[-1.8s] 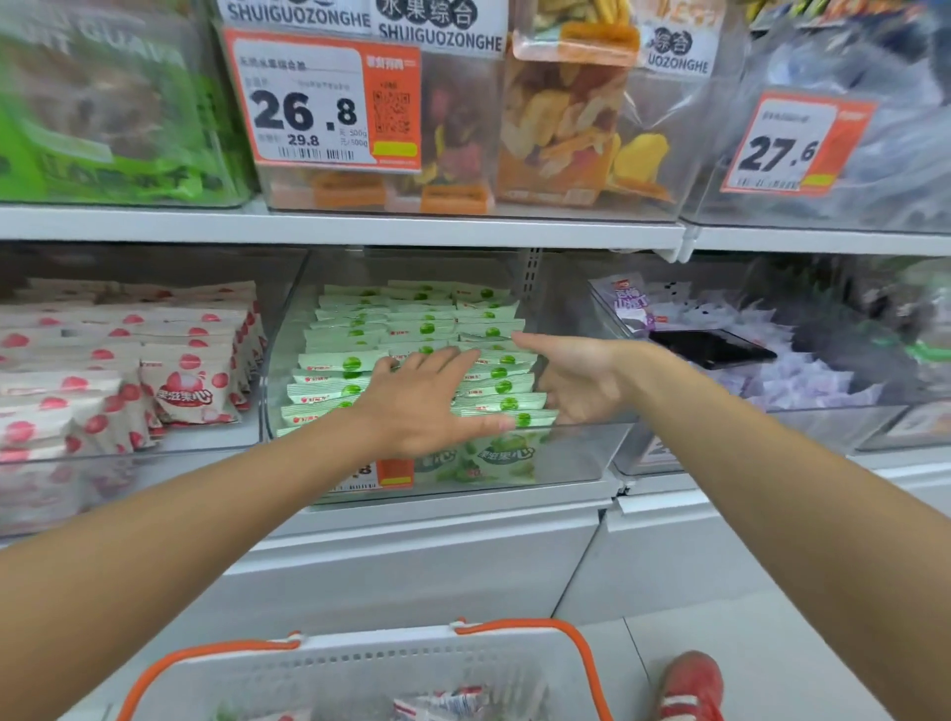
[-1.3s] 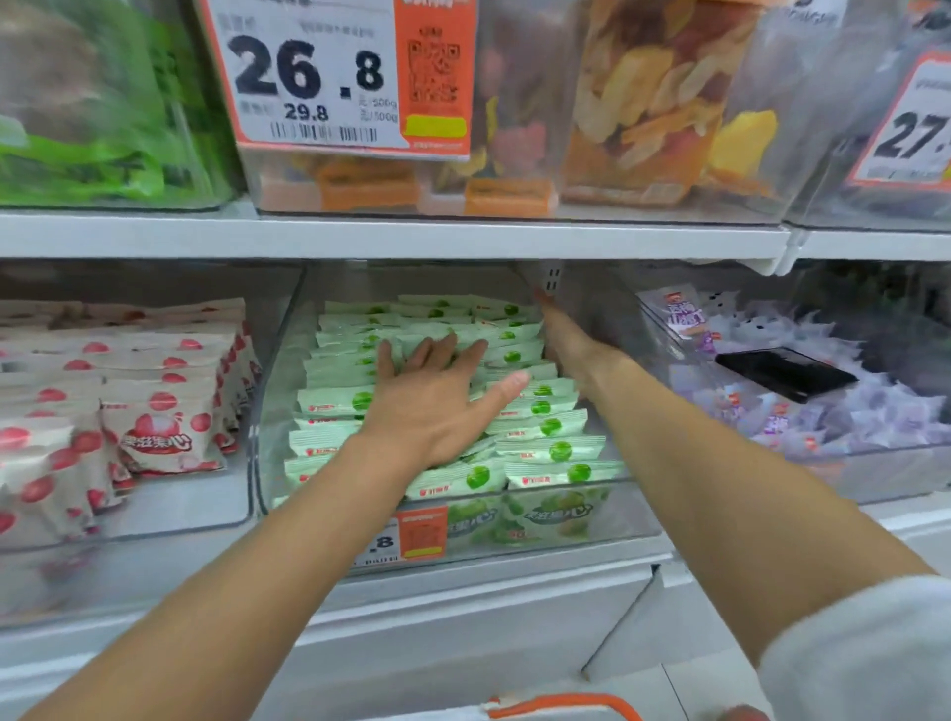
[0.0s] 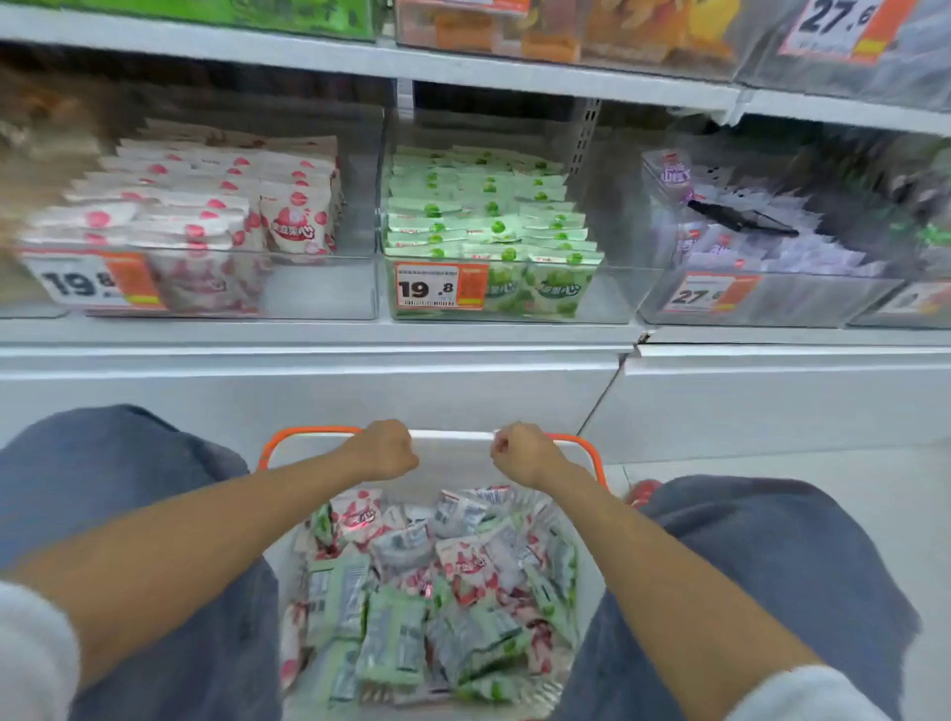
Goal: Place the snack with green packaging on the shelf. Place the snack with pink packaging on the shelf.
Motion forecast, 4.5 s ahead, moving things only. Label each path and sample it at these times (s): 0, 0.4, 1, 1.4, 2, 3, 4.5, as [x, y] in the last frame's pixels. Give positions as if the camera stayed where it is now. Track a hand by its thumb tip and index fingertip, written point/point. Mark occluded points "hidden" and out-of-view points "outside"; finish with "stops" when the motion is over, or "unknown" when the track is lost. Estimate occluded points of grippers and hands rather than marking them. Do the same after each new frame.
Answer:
pink and white snack packet: [468, 568] [464, 575] [421, 439] [336, 286] [281, 229] [296, 232] [288, 226]
pink and white snack packet: [401, 546] [401, 546] [401, 546] [401, 546] [401, 546] [401, 546] [404, 516]
left hand: [406, 462]/[388, 475] [382, 500]/[375, 511] [431, 445]/[413, 431] [356, 302]/[331, 305] [208, 210]/[208, 223] [213, 212]/[208, 214] [337, 535]/[344, 520]
right hand: [502, 452]/[498, 463] [469, 559]/[442, 536] [435, 430]/[451, 432] [359, 263]/[358, 262] [292, 211]/[295, 192] [303, 235]/[319, 227] [412, 509]/[418, 511]

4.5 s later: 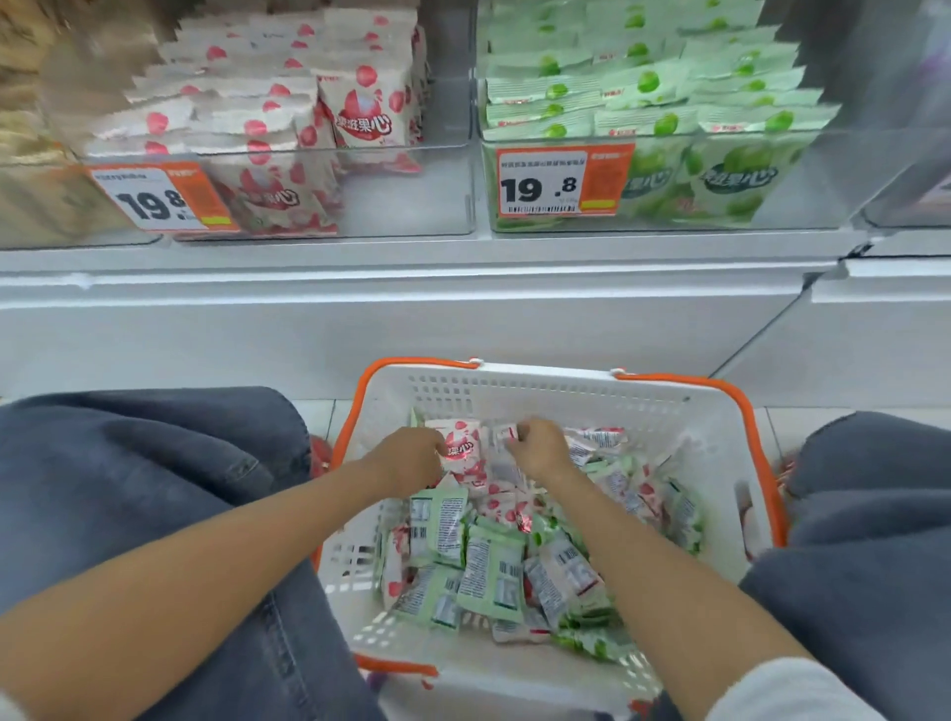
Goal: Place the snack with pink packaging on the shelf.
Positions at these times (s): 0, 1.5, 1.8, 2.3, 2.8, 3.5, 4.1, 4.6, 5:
pink and white snack packet: [505, 452] [377, 128] [371, 127] [376, 132] [358, 128] [358, 128] [358, 128] [358, 128] hidden
pink and white snack packet: [459, 449] [459, 449] [459, 449] [459, 449] [459, 449] [456, 449] [443, 340] [342, 15] [368, 153]
left hand: [436, 469]/[443, 453] [262, 88]/[274, 124] [255, 87]/[272, 113] [258, 96]/[272, 113] [369, 270]/[369, 279] [406, 462]/[400, 474] [425, 294]/[429, 342] [261, 28]/[289, 80] [253, 98]/[272, 117]
right hand: [513, 445]/[520, 450] [373, 157]/[398, 135] [397, 161]/[393, 130] [400, 147]/[399, 137] [415, 249]/[401, 246] [459, 453]/[475, 441] [442, 335]/[442, 341] [353, 40]/[358, 24] [373, 164]/[393, 129]

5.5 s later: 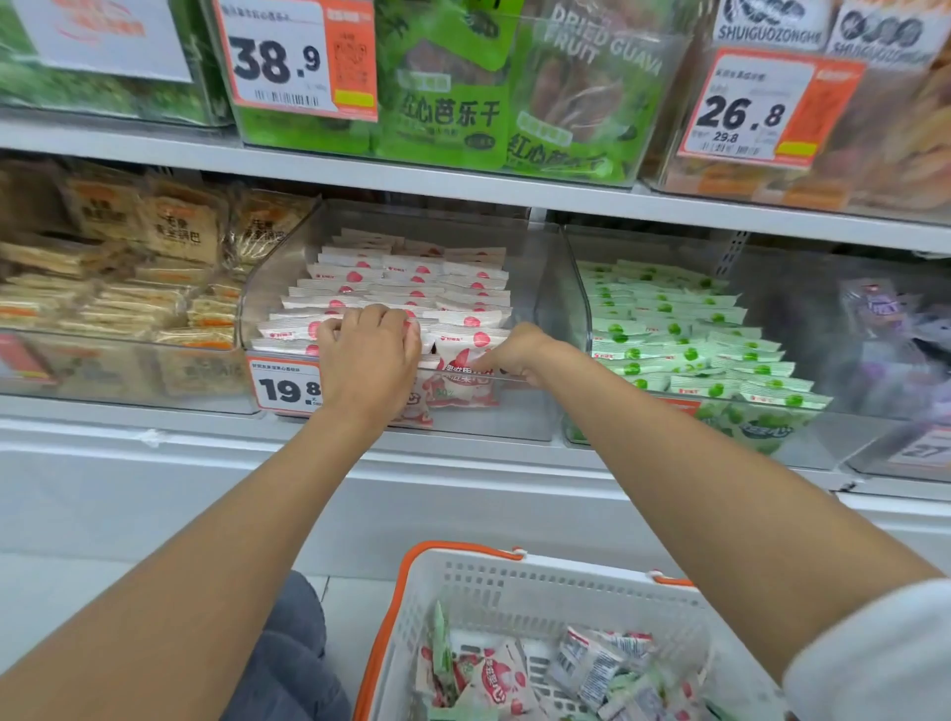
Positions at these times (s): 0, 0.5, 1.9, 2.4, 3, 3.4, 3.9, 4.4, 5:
pink and white snack packet: [498, 682] [498, 682] [518, 482] [484, 338] [464, 381] [464, 380] [472, 381] stops
left hand: [409, 320]/[401, 319] [472, 503]/[468, 510] [525, 540]/[513, 508] [381, 351]/[378, 337] [393, 350]/[385, 340] [395, 347]/[392, 337] [475, 481]/[479, 488] outside/[463, 693] [532, 601]/[533, 620]
right hand: [471, 368]/[495, 347] [534, 474]/[523, 470] [530, 493]/[559, 492] [500, 345]/[526, 330] [487, 362]/[492, 355] [467, 360]/[494, 352] [538, 455]/[528, 449] [581, 716]/[574, 713] [576, 637]/[573, 581]

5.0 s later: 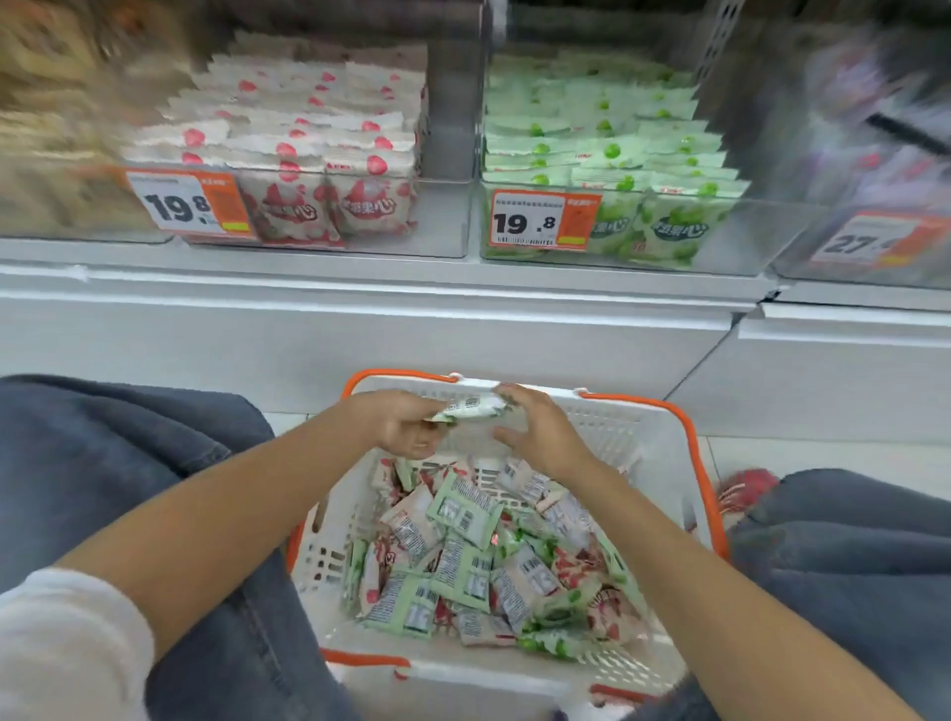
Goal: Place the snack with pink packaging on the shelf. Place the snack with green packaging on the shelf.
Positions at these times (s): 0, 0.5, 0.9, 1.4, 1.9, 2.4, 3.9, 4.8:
green snack packet: [473, 407] [561, 306] [608, 290] [720, 150] [746, 70] [719, 78] [698, 92] [707, 90]
left hand: [454, 407]/[453, 421] [533, 255]/[522, 306] [617, 306]/[581, 277] [724, 183]/[694, 143] [671, 95]/[653, 69] [665, 95]/[646, 60] [660, 80]/[646, 68] [472, 437]/[462, 448]
right hand: [491, 433]/[494, 392] [568, 296]/[561, 312] [623, 292]/[617, 224] [723, 187]/[751, 176] [765, 70]/[783, 44] [727, 84]/[725, 43] [710, 89]/[709, 77] [631, 473]/[619, 471]

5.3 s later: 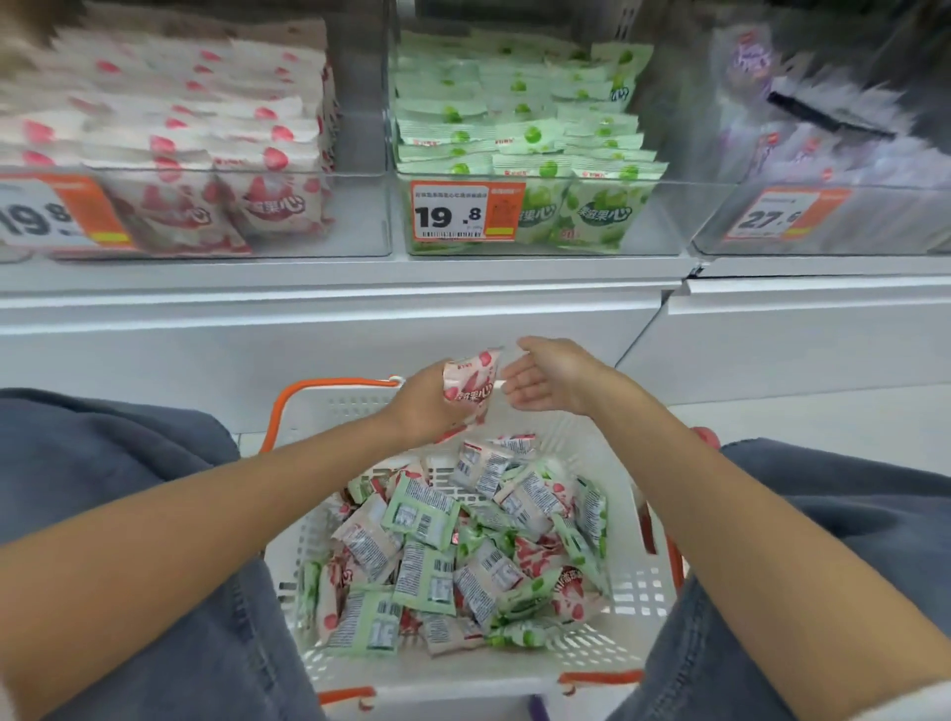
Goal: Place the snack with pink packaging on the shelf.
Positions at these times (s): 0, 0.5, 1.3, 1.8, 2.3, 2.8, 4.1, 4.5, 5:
pink and white snack packet: [470, 387] [377, 248] [276, 186] [275, 196] [266, 204] [266, 204] [266, 204] [266, 204] hidden
pink and white snack packet: [369, 538] [369, 538] [369, 538] [369, 538] [369, 538] [369, 538] [305, 138] [274, 127] [271, 187]
left hand: [477, 410]/[477, 379] [368, 279]/[366, 239] [188, 114]/[213, 111] [209, 119]/[221, 131] [323, 323]/[326, 327] [337, 526]/[329, 530] [172, 111]/[230, 181] [223, 136]/[235, 143] [219, 114]/[233, 132]
right hand: [513, 349]/[503, 379] [391, 238]/[383, 223] [294, 161]/[304, 162] [265, 164]/[311, 118] [383, 345]/[375, 340] [485, 512]/[480, 520] [328, 125]/[321, 120] [275, 139]/[305, 117] [245, 165]/[256, 165]

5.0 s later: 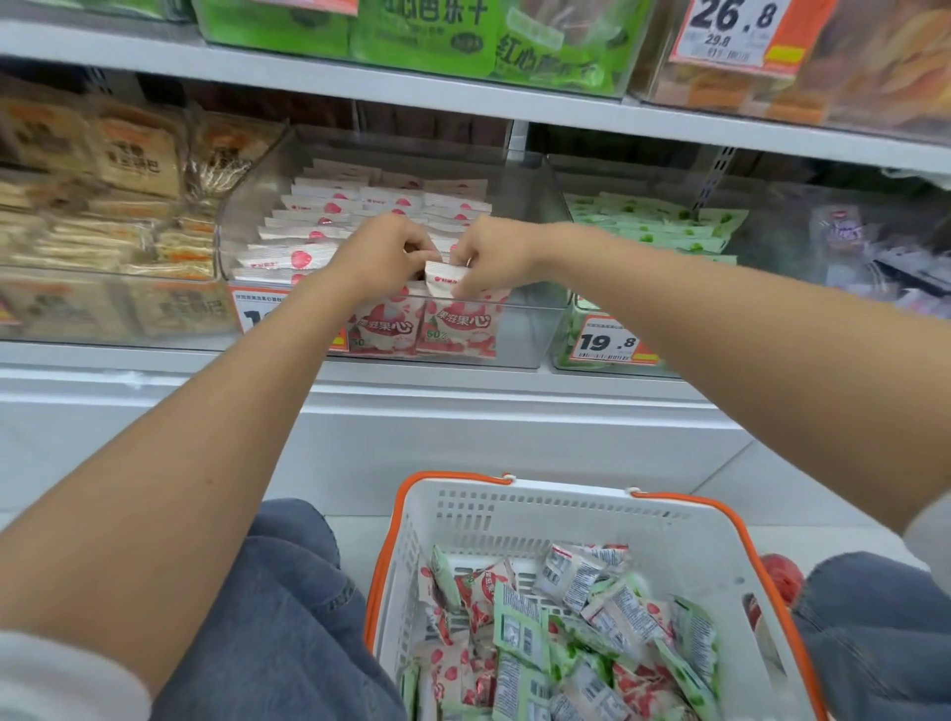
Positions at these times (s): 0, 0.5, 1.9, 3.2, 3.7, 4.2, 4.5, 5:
pink and white snack packet: [569, 575] [569, 575] [569, 575] [569, 575] [569, 575] [563, 574] [558, 580] [544, 502]
left hand: [436, 253]/[438, 265] [443, 245]/[443, 255] [461, 264]/[444, 223] [467, 291]/[463, 306] [458, 562]/[447, 574] [478, 576]/[479, 589] [473, 578]/[476, 592] [550, 527]/[542, 503]
right hand: [457, 294]/[471, 296] [458, 291]/[466, 303] [490, 201]/[454, 235] [507, 253]/[499, 272] [585, 585]/[571, 573] [591, 591]/[587, 561] [581, 586]/[568, 566] [567, 459]/[557, 455]

